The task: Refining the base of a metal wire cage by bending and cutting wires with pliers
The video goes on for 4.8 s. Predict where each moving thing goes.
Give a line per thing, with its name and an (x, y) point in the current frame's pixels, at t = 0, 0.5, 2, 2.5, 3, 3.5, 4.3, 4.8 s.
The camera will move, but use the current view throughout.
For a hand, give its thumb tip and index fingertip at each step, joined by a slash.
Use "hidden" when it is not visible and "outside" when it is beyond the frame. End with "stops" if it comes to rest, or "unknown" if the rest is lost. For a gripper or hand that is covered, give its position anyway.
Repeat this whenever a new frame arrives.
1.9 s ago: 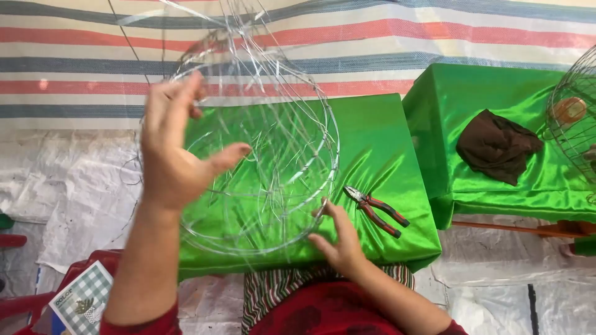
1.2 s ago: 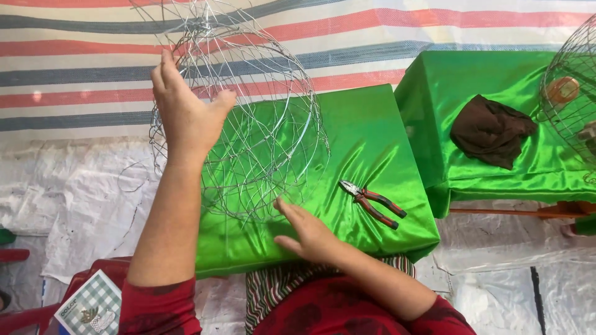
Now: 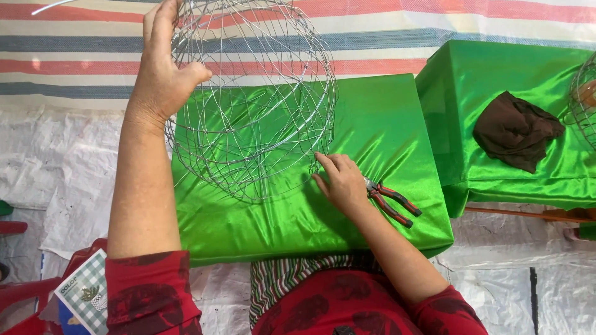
left hand: (203, 71)/outside (201, 70)/outside (294, 188)/(300, 186) (293, 190)/(301, 188) (298, 187)/(300, 178) (302, 191)/(303, 187) (304, 188)/(303, 188) (301, 196)/(302, 191)
right hand: (313, 174)/(317, 154) (311, 176)/(320, 163) (311, 185)/(304, 169) (312, 180)/(307, 171) (301, 184)/(298, 171) (306, 184)/(309, 188) (313, 197)/(313, 196) (311, 188)/(324, 163)

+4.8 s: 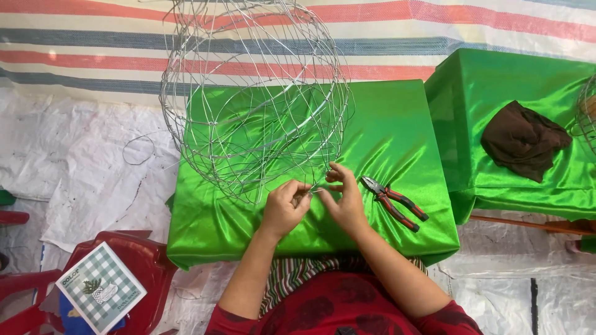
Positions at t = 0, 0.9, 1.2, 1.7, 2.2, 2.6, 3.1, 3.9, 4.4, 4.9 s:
left hand: (308, 196)/(309, 191) (303, 195)/(309, 190) (303, 192)/(310, 185) (308, 189)/(307, 187) (312, 193)/(308, 188) (309, 191)/(307, 187) (306, 191)/(303, 191) (309, 197)/(307, 194) (309, 197)/(302, 189) (305, 190)/(295, 172)
right hand: (319, 189)/(333, 164) (316, 188)/(324, 167) (318, 185)/(324, 166) (334, 180)/(332, 167) (305, 195)/(313, 195) (310, 201)/(317, 202) (313, 200)/(317, 201) (308, 204)/(314, 203) (338, 205)/(344, 184) (403, 199)/(403, 192)

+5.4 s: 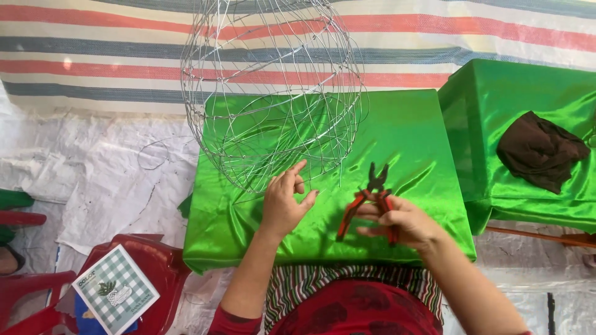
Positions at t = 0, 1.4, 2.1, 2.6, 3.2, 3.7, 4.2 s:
silver wire cage with long loose ends: (272, 88) (272, 95) (279, 91) (278, 91) (282, 95) (278, 97) (274, 100)
red and black pliers: (372, 201) (346, 220) (333, 197) (332, 196) (335, 200) (333, 201) (331, 210)
left hand: (315, 191)/(304, 163) (308, 197)/(298, 179) (311, 194)/(302, 171) (313, 196)/(307, 174) (311, 201)/(308, 179) (310, 199)/(315, 196) (316, 206)/(316, 209)
right hand: (378, 224)/(359, 194) (350, 236)/(337, 228) (341, 212)/(337, 180) (337, 204)/(337, 179) (345, 210)/(333, 184) (339, 209)/(334, 184) (335, 225)/(325, 205)

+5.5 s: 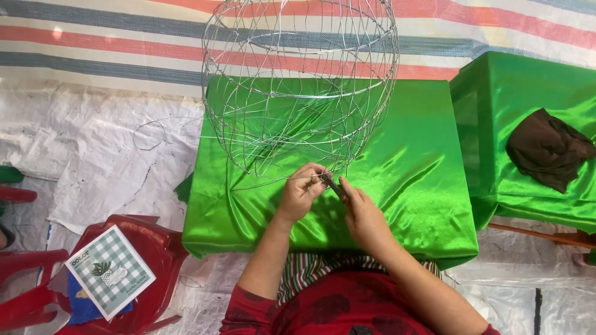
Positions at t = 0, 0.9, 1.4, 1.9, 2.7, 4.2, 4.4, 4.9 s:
silver wire cage with long loose ends: (298, 79) (297, 80) (295, 80) (296, 80) (284, 81) (300, 80) (293, 83) (292, 86)
left hand: (325, 182)/(318, 191) (326, 183)/(322, 192) (326, 187)/(319, 196) (324, 187)/(323, 195) (319, 193)/(323, 198) (327, 194)/(323, 202) stops
right hand: (351, 213)/(341, 179) (354, 208)/(344, 174) (351, 207)/(343, 174) (346, 204)/(344, 175) (361, 213)/(348, 174) (348, 207)/(345, 166) stops

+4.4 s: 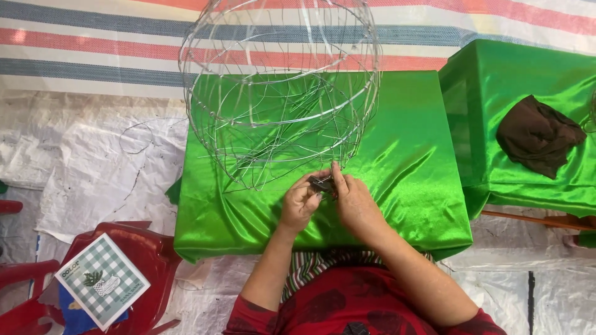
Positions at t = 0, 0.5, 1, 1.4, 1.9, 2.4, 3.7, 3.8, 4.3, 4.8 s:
silver wire cage with long loose ends: (280, 79) (279, 82) (277, 75) (278, 85) (293, 91) (288, 93) (299, 96) stops
red and black pliers: (333, 189) (331, 190) (333, 189) (386, 197) (407, 208) (405, 208) (407, 206) stops
left hand: (321, 194)/(319, 203) (318, 193)/(319, 202) (317, 193)/(317, 198) (316, 200)/(307, 203) (337, 181)/(314, 176) (330, 180)/(304, 172) (325, 184)/(306, 166) (340, 168)/(310, 144) (324, 148)/(311, 152) (325, 101)/(308, 116)
right hand: (343, 203)/(335, 165) (340, 202)/(334, 164) (341, 201)/(331, 164) (397, 206)/(377, 172) (401, 209)/(400, 186) (399, 211)/(395, 187) (391, 208)/(393, 189) stops

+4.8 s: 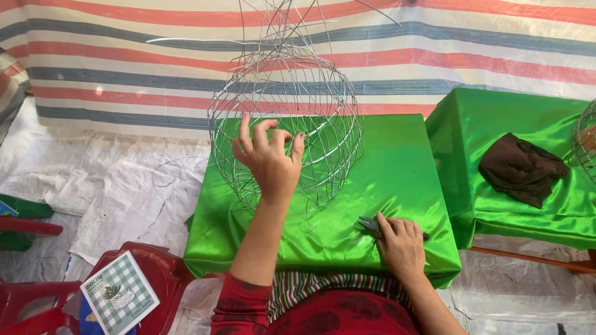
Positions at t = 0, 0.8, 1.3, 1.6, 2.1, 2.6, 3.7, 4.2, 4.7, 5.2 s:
silver wire cage with long loose ends: (285, 128) (284, 128) (287, 131) (288, 135) (288, 136) (286, 136) (288, 138) (286, 141) (288, 143) (270, 124)
left hand: (301, 132)/(289, 143) (286, 142)/(281, 153) (291, 154)/(283, 156) (298, 160)/(286, 164) (295, 166)/(286, 167) (304, 168)/(279, 157) (290, 173)/(287, 171) (281, 170)/(274, 170) (282, 170)/(276, 173) (226, 130)/(222, 136)
right hand: (380, 236)/(380, 214) (380, 235)/(379, 213) (369, 230)/(365, 205) (313, 168)/(336, 125) (320, 161)/(329, 146) (314, 159)/(330, 147) (320, 166)/(331, 158) (327, 165)/(351, 123) (325, 160)/(339, 128) (374, 168)/(392, 138)

